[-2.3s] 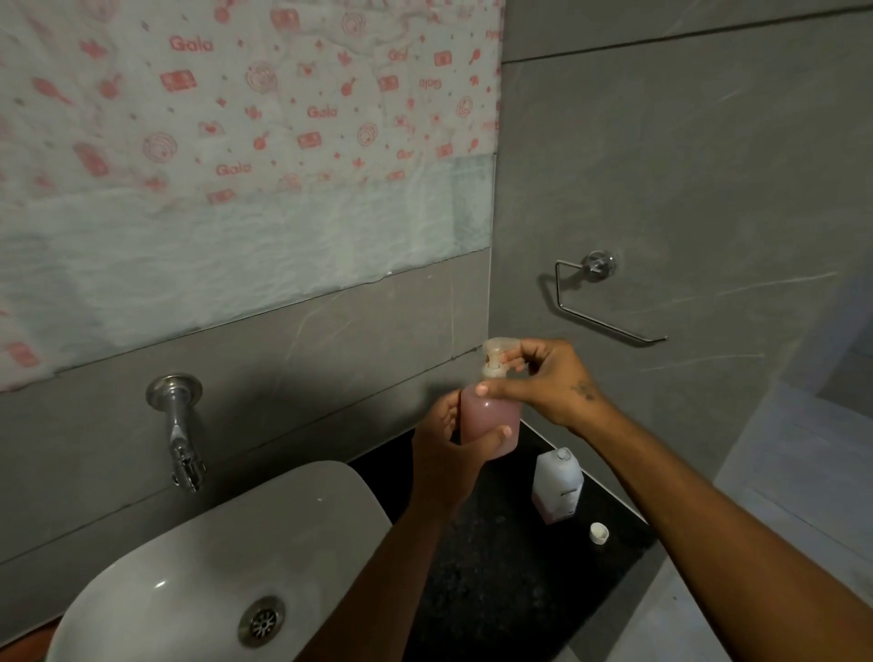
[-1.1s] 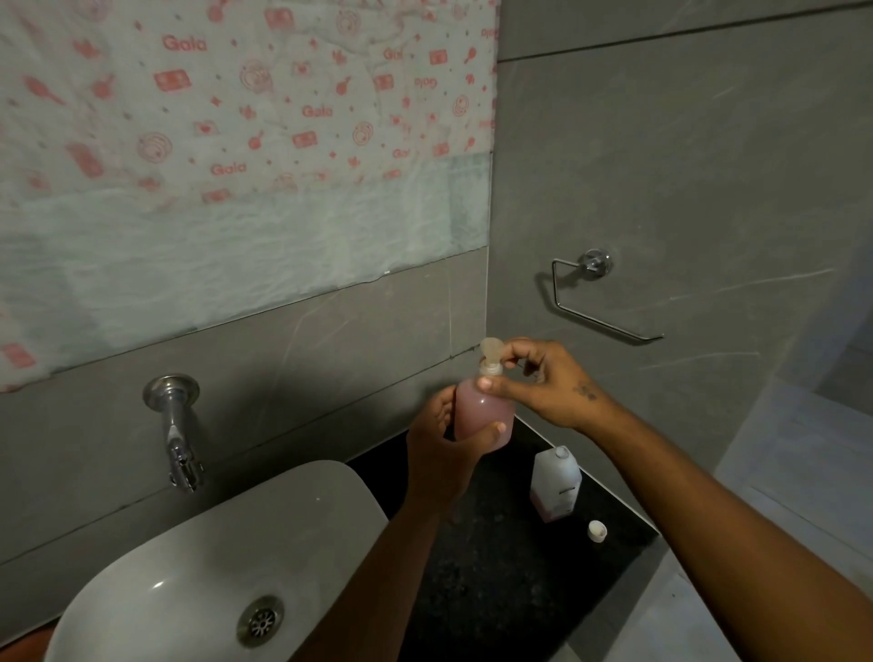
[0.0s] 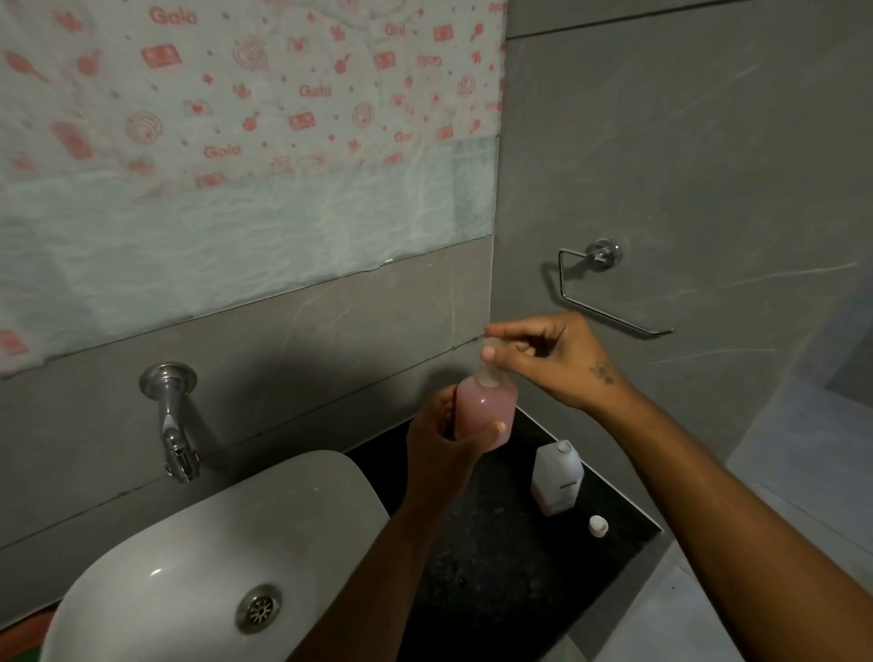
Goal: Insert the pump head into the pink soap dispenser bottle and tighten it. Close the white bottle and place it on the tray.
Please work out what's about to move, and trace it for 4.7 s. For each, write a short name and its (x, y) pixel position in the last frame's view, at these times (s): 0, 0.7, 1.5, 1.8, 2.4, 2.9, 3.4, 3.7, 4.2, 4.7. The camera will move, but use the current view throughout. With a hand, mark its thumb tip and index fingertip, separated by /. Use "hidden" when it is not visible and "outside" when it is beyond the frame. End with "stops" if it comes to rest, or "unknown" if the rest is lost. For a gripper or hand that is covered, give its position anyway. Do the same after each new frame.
pink soap dispenser bottle: (486, 411) (461, 544) (442, 559) stops
translucent pump head: (491, 352) (461, 520) (441, 533) stops
white plastic bottle: (557, 478) (557, 478) (557, 478) (557, 478) (558, 470) (561, 429) (574, 372) (577, 386) (572, 388) (565, 392)
small white bottle cap: (597, 525) (597, 525) (597, 525) (599, 524) (601, 522) (612, 386) (588, 305) (593, 319) (585, 326) (576, 327)
left hand: (503, 425)/(480, 391) (469, 528)/(480, 534) (451, 567)/(430, 544) (524, 635)/(483, 605) (572, 493)/(538, 461) (579, 446)/(546, 405) (589, 385)/(566, 340) (592, 398)/(564, 349) (588, 404)/(558, 354) (582, 404)/(552, 355)
right hand: (491, 346)/(488, 327) (467, 523)/(464, 531) (451, 533)/(448, 540) (557, 539)/(565, 540) (594, 530)/(590, 527) (607, 394)/(602, 374) (592, 318)/(577, 292) (583, 331)/(589, 326) (585, 344)/(570, 319) (568, 340)/(575, 324)

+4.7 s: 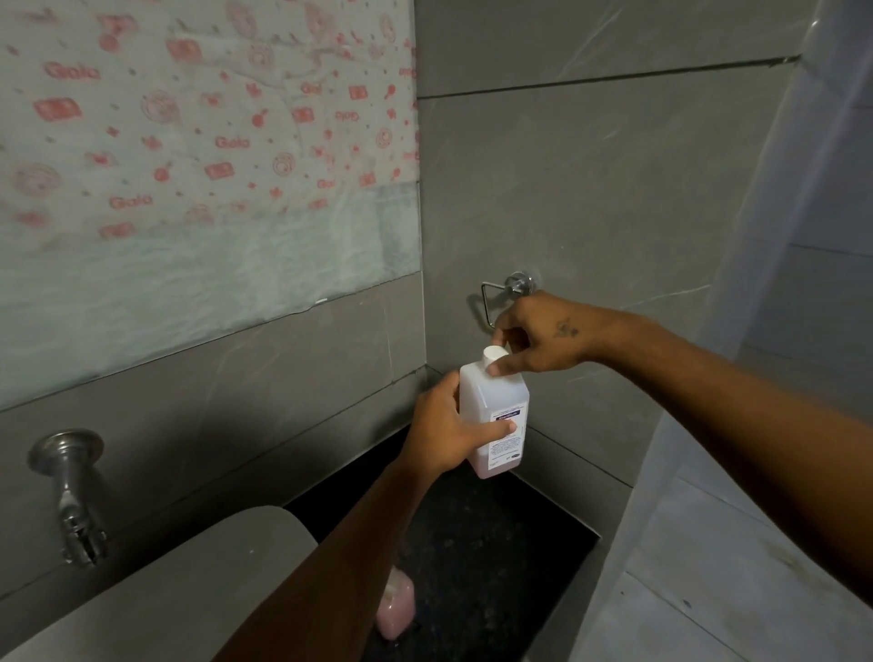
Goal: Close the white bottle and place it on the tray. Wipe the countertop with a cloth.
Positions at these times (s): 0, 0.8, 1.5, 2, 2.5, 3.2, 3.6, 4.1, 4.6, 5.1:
white plastic bottle: (494, 416) (499, 417) (242, 517) outside outside outside outside outside outside hidden
small white bottle cap: (495, 356) (505, 367) (221, 480) outside outside outside outside outside outside hidden
green cloth: outside outside outside outside outside outside outside outside outside (445, 609)
left hand: (510, 426)/(480, 383) (515, 429)/(492, 389) (206, 508)/(221, 477) outside outside outside outside outside outside outside/(405, 660)
right hand: (490, 368)/(495, 353) (494, 380)/(500, 375) (254, 462)/(255, 495) outside outside outside outside outside outside (444, 580)/(451, 539)

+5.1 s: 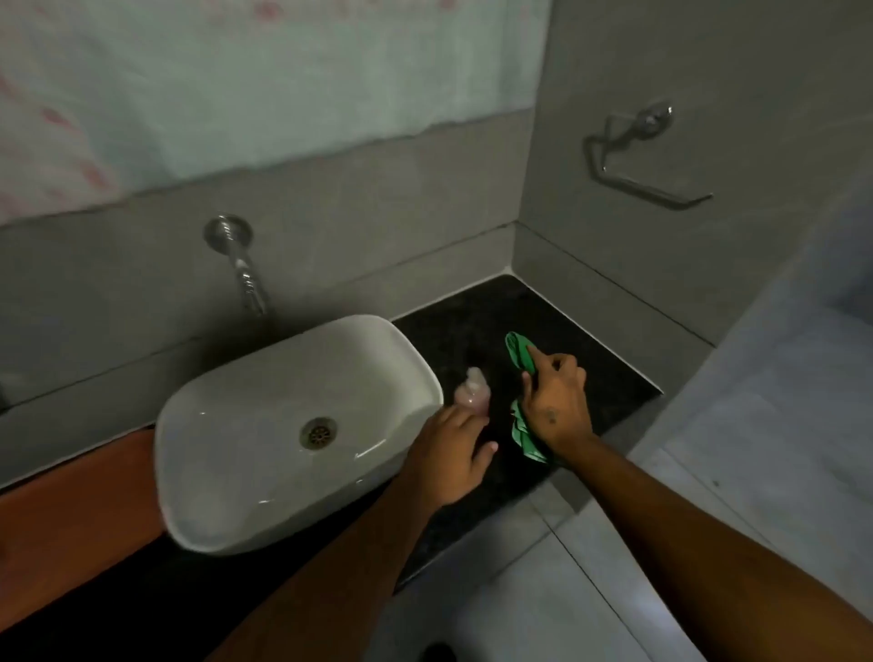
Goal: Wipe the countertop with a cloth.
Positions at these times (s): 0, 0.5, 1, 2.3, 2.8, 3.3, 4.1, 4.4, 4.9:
green cloth: (524, 396) (538, 419) (552, 361) (542, 421) (554, 427) (541, 433) (532, 354) (549, 407) (546, 398)
left hand: (494, 442)/(489, 421) (489, 478)/(486, 452) (491, 486)/(485, 454) (491, 480)/(484, 447) (469, 488)/(451, 456) (459, 497)/(440, 464) (510, 480)/(501, 446) (510, 482)/(500, 446) (517, 467)/(500, 424)
right hand: (527, 374)/(536, 348) (518, 405)/(540, 401) (534, 355)/(545, 343) (530, 422)/(524, 403) (540, 426)/(540, 406) (532, 435)/(529, 414) (514, 354)/(524, 337) (529, 406)/(538, 386) (544, 385)/(543, 365)

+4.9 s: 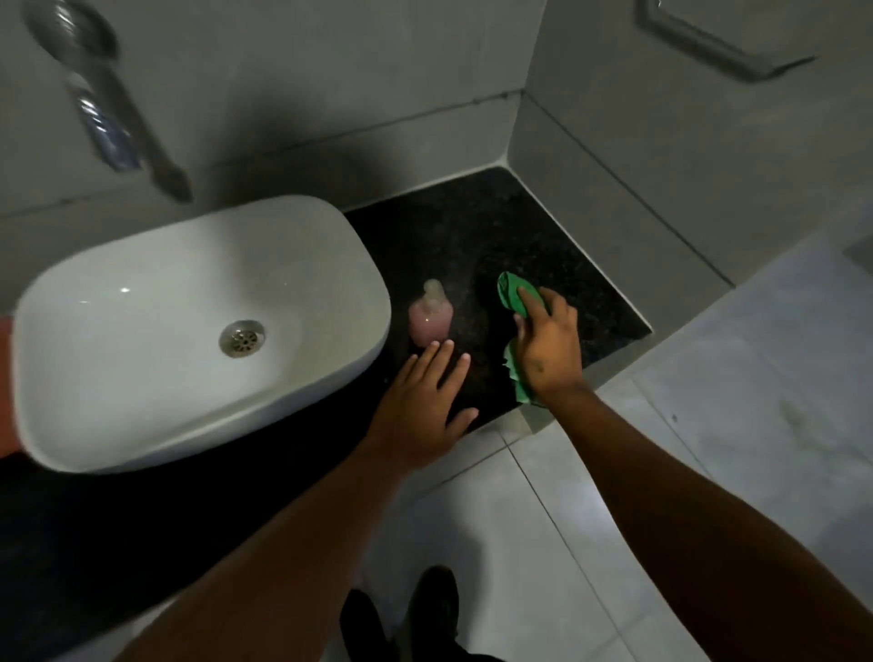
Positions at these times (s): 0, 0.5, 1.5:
green cloth: (520, 332) (206, 292) (4, 387)
left hand: (471, 407)/(461, 356) (150, 379)/(109, 327) outside
right hand: (520, 316)/(524, 291) (186, 264)/(181, 224) outside

